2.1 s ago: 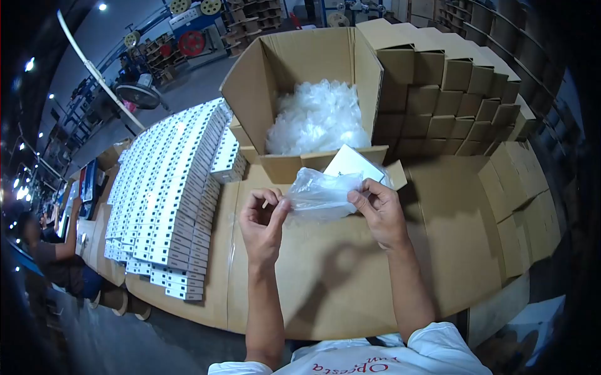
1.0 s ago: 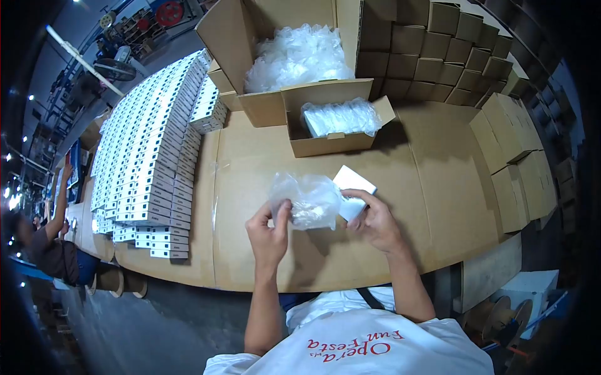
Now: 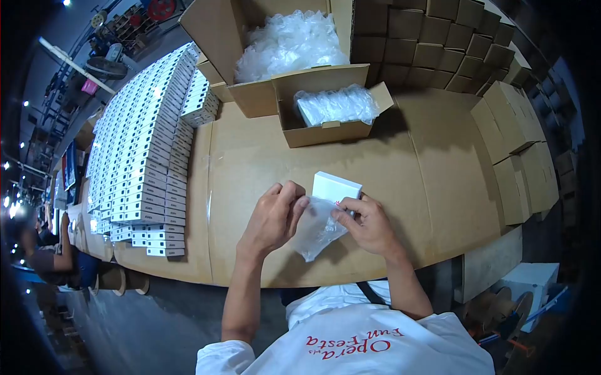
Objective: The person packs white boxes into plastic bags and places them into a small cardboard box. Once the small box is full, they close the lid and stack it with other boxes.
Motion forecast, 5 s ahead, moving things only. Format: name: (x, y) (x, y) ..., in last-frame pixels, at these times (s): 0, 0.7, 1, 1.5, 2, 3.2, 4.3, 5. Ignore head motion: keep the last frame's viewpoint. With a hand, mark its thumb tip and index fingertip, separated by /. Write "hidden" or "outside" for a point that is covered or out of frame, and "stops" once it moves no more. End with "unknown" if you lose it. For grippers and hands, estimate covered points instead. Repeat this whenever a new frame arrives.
small white box: (335, 192) (342, 183) (354, 177) (328, 188) (320, 191) (300, 198) (302, 214) (308, 211)
clear plastic bag: (317, 227) (314, 210) (314, 210) (314, 223) (306, 223) (307, 213) stops
left hand: (306, 199)/(300, 198) (312, 230)/(286, 188) (320, 224)/(310, 210) (322, 227)/(312, 214) (316, 227)/(304, 211) (297, 213)/(290, 201) (274, 213)/(273, 208) (285, 213)/(272, 195)
right hand: (332, 216)/(335, 211) (343, 208)/(346, 207) (371, 200)/(358, 193) (331, 233)/(335, 206) (323, 225)/(325, 200) (333, 198)/(338, 184) (330, 199)/(326, 195) (320, 214)/(319, 201)

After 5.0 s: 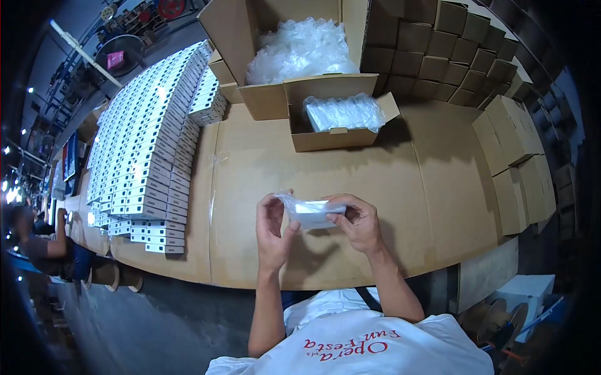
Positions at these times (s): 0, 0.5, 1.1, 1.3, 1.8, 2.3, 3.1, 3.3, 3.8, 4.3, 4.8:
small white box: (315, 213) (313, 218) (311, 222) (316, 224) (315, 224) (302, 202) (308, 112) (309, 113) (313, 116) stops
clear plastic bag: (311, 212) (311, 216) (309, 220) (311, 223) (311, 224) (298, 201) (308, 109) (309, 111) (313, 114) stops
small white box: hidden hidden hidden hidden hidden hidden hidden hidden (193, 118) (276, 138) (355, 89)
left hand: (293, 214)/(280, 195) (288, 208)/(296, 210) (280, 210)/(289, 213) (283, 211)/(287, 198) (306, 229)/(306, 217) (280, 208)/(275, 180) (201, 121)/(195, 111) (206, 118)/(198, 105) (202, 125)/(199, 110) (270, 176)/(281, 160) (296, 49)/(290, 44)
right hand: (326, 217)/(325, 204) (344, 197)/(338, 193) (325, 228)/(315, 210) (328, 233)/(321, 217) (333, 230)/(328, 215) (323, 207)/(322, 198) (313, 124)/(314, 113) (311, 124)/(312, 117) (304, 140)/(310, 119) (288, 153)/(283, 138) (351, 124)/(341, 105)

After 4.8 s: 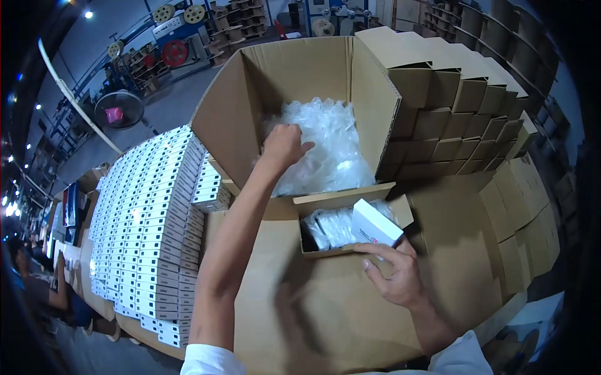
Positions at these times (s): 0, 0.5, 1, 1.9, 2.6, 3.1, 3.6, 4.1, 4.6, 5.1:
small white box: (375, 226) (348, 147) (340, 258) (349, 315) (360, 315) (357, 325) (373, 321) (371, 311) (365, 339) (358, 331)
clear plastic bag: hidden (286, 144) (309, 281) (327, 331) (343, 335) (337, 345) (347, 313) (338, 335) (335, 340) (347, 337)
left hand: (303, 144)/(296, 138) (267, 142)/(267, 143) (281, 292)/(277, 278) (294, 323)/(304, 327) (334, 339)/(331, 340) (321, 325)/(317, 316) (316, 330)/(320, 330) (336, 340)/(328, 329) (337, 342)/(330, 331) (343, 341)/(334, 330)
right hand: (368, 265)/(359, 250) (322, 180)/(331, 151) (336, 281)/(334, 283) (345, 333)/(344, 327) (358, 331)/(357, 325) (355, 341)/(358, 337) (370, 324)/(363, 329) (380, 328)/(368, 324) (385, 343)/(379, 346) (376, 334)/(365, 331)

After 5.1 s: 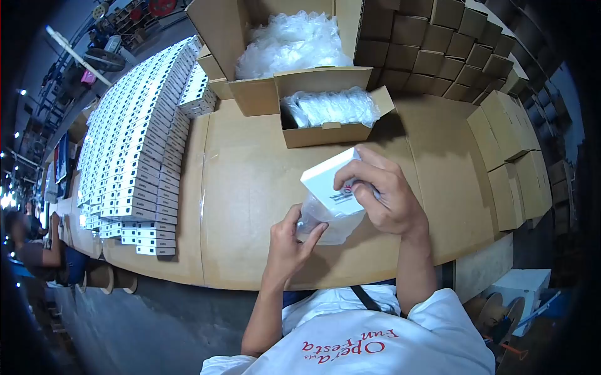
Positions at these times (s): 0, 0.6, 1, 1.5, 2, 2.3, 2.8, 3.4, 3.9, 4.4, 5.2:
small white box: (337, 183) (313, 188) (298, 198) (285, 192) (292, 204) (296, 202) (306, 217) (312, 217) (309, 213) (312, 218) (300, 102)
clear plastic bag: (329, 220) (319, 228) (312, 237) (308, 235) (303, 234) (303, 225) (307, 215) (309, 216) (308, 211) (308, 216) (297, 99)
left hand: (325, 225)/(314, 210) (320, 226)/(312, 209) (285, 215)/(297, 208) (269, 212)/(288, 198) (269, 210)/(285, 203) (267, 211)/(283, 200) (278, 214)/(276, 183) (298, 215)/(300, 202) (281, 205)/(293, 205) (275, 206)/(286, 192) (211, 191)/(206, 178)
right hand: (359, 190)/(345, 184) (347, 164)/(318, 183) (342, 206)/(332, 166) (316, 220)/(315, 208) (324, 205)/(325, 196) (321, 211)/(325, 199) (332, 208)/(328, 193) (322, 217)/(319, 213) (329, 219)/(324, 208) (320, 226)/(315, 209) (298, 122)/(305, 112)

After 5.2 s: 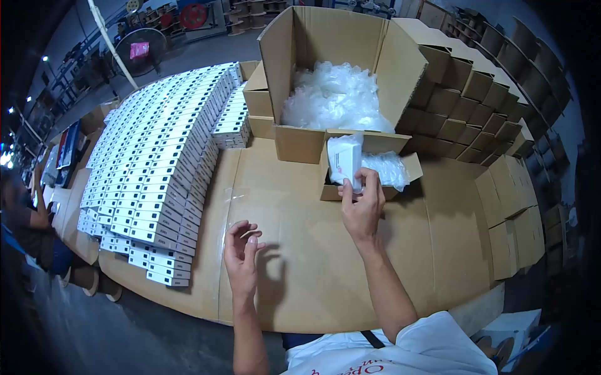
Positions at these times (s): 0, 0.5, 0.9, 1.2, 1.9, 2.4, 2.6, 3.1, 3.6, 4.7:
small white box: (347, 162) (338, 171) (339, 168) (333, 166) (338, 167) (338, 167) (338, 167) (338, 167) (338, 167) hidden
clear plastic bag: (345, 158) (336, 165) (339, 162) (333, 162) (338, 165) (338, 165) (338, 165) (338, 165) (338, 165) hidden
small white box: hidden hidden hidden hidden (219, 138) (216, 143) (236, 147) (359, 176) (386, 84) (394, 126)
clear plastic bag: hidden hidden hidden hidden hidden hidden hidden hidden (318, 79) (363, 126)
left hand: (253, 236)/(247, 221) (251, 234)/(248, 224) (257, 236)/(256, 226) (257, 236)/(256, 226) (234, 149)/(228, 132) (225, 153)/(224, 140) (236, 167)/(234, 158) (320, 140)/(318, 126) (315, 64)/(310, 59) (371, 130)/(369, 126)
right hand: (347, 182)/(356, 174) (335, 179)/(337, 170) (334, 180)/(336, 172) (329, 185)/(332, 180) (323, 205)/(325, 162) (332, 188)/(338, 155) (329, 195)/(336, 206) (362, 195)/(353, 193) (379, 104)/(374, 91) (375, 143)/(381, 138)

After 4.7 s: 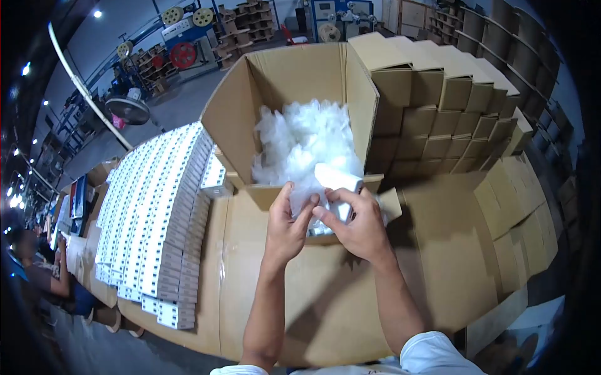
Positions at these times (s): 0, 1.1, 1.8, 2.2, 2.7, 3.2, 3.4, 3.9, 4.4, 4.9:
small white box: (338, 187) (349, 301) (351, 301) (356, 301) (370, 305) (364, 304) (373, 298) (369, 308) (378, 304) (365, 308)
clear plastic bag: (306, 192) (321, 309) (334, 313) (337, 314) (338, 298) (334, 301) (332, 307) (338, 314) stops
left hand: (315, 195)/(314, 189) (287, 299)/(299, 303) (338, 309)/(333, 299) (325, 298)/(323, 295) (312, 298)/(290, 272) (331, 313)/(324, 299) (337, 317)/(330, 303) (338, 324)/(333, 311) (338, 322)/(334, 309) (338, 319)/(336, 305)
right hand: (316, 211)/(328, 200) (339, 320)/(346, 316) (342, 322)/(347, 316) (346, 321)/(352, 316) (361, 310)/(361, 309) (356, 312)/(355, 305) (373, 314)/(367, 305) (381, 311)/(403, 290) (390, 305)/(413, 290) (380, 307)/(390, 292)

